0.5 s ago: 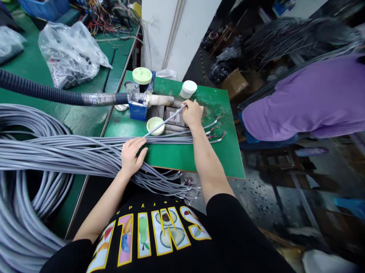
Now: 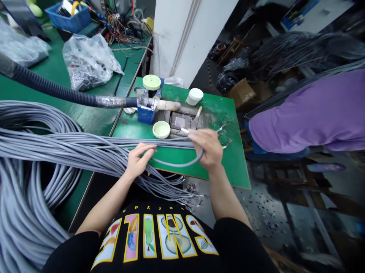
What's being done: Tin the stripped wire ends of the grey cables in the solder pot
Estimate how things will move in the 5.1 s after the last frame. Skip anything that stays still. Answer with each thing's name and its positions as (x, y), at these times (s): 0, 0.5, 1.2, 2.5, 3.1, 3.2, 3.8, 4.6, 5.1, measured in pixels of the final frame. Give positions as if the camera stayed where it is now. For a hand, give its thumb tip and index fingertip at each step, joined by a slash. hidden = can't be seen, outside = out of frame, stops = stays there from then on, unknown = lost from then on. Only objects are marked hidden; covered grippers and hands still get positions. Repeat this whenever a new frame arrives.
grey cable with stripped wire ends: (187, 165) (185, 175) (188, 181) (187, 178) (187, 179) (187, 179) (187, 172) (186, 170) (186, 169)
left hand: (154, 150)/(158, 147) (186, 168)/(181, 177) (187, 176)/(182, 181) (183, 170)/(175, 171) (187, 170)/(185, 165) (188, 168)/(184, 165) (183, 162)/(179, 162) (174, 154)/(177, 153) (185, 158)/(180, 157)
right hand: (193, 141)/(186, 136) (194, 183)/(185, 181) (188, 183)/(184, 182) (188, 181)/(184, 179) (189, 182)/(183, 180) (189, 182)/(184, 180) (188, 173)/(187, 164) (188, 172)/(183, 167) (188, 170)/(183, 164)

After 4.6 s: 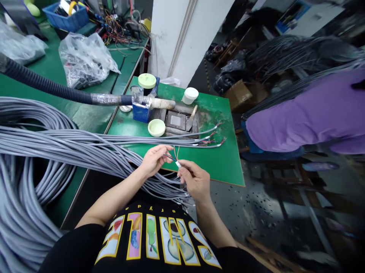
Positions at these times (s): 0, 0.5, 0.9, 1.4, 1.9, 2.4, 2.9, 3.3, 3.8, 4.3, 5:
grey cable with stripped wire ends: (179, 166) (178, 164) (184, 164) (179, 171) (179, 171) (181, 171) (179, 171) (176, 169) (169, 156) (165, 156) (167, 152)
left hand: (167, 150)/(171, 150) (177, 153)/(173, 153) (180, 153)/(174, 155) (180, 153)/(175, 154) (178, 152)/(175, 152) (183, 159)/(177, 156) (175, 149)/(173, 151) (175, 149)/(172, 150) (156, 148)/(156, 149) (154, 135)/(157, 139) (152, 148)/(154, 149)
right hand: (181, 168)/(176, 163) (181, 166)/(176, 160) (173, 159)/(179, 149) (181, 155)/(181, 156) (181, 151)/(180, 156) (183, 149)/(183, 157) (179, 151)/(176, 156) (177, 144)/(174, 147) (159, 123)/(164, 129) (153, 124)/(155, 129) (159, 122)/(161, 127)

